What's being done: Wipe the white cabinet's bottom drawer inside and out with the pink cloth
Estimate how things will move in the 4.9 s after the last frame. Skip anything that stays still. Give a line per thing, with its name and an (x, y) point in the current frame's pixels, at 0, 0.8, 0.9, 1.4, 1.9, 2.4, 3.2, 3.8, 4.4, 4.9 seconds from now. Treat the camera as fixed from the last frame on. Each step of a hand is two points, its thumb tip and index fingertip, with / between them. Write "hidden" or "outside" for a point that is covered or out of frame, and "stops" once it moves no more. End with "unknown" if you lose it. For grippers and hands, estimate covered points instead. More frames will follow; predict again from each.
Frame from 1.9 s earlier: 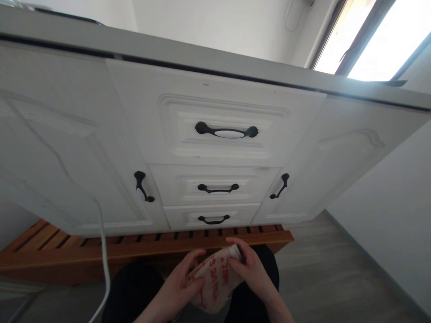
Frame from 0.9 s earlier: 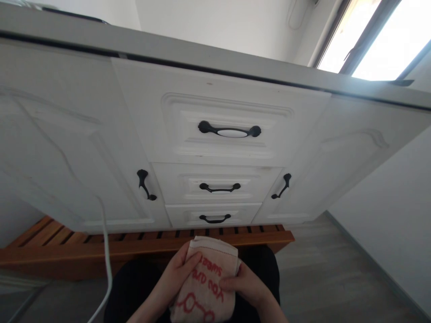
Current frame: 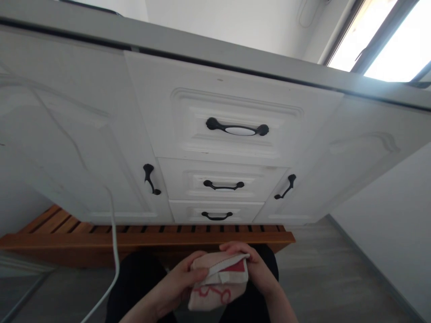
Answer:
pink cloth with red print: (217, 280) (219, 270) (220, 270) (215, 266) (216, 257) (206, 275) (202, 256) (203, 268) (211, 254) (221, 262)
left hand: (207, 271)/(212, 260) (205, 269)/(206, 247) (206, 269)/(208, 247) (207, 272)/(210, 255) (211, 245)/(209, 234) (204, 238)/(200, 231) (206, 244)/(197, 228) (208, 243)/(211, 236) (203, 237)/(210, 229) (216, 261)/(219, 242)
right hand: (233, 264)/(229, 253) (234, 266)/(232, 250) (234, 270)/(231, 257) (225, 278)/(219, 250) (219, 263)/(216, 252) (215, 255)/(208, 247) (215, 252)/(211, 248) (218, 250)/(214, 252) (201, 261)/(213, 234) (219, 276)/(218, 254)

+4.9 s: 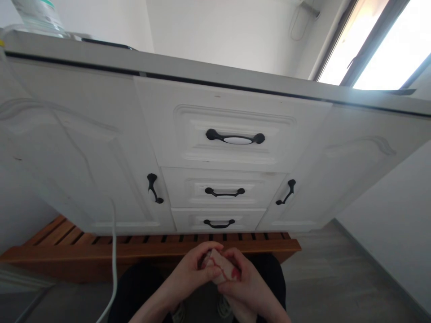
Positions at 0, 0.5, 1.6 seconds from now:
pink cloth with red print: (224, 271) (234, 253) (239, 254)
left hand: (219, 270)/(221, 250) (216, 252)/(219, 251) (226, 275)/(227, 257)
right hand: (222, 287)/(221, 264) (255, 251)/(238, 246) (238, 253)/(224, 247)

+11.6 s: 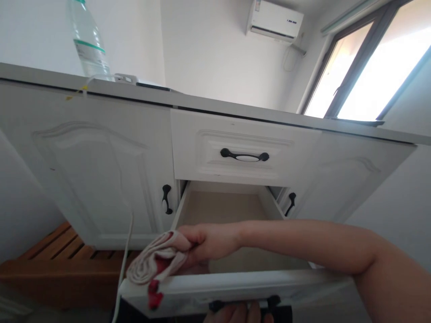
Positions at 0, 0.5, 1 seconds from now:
pink cloth with red print: (160, 258) (371, 278) hidden
right hand: (178, 278)/(167, 273) (340, 227)/(338, 230) unknown

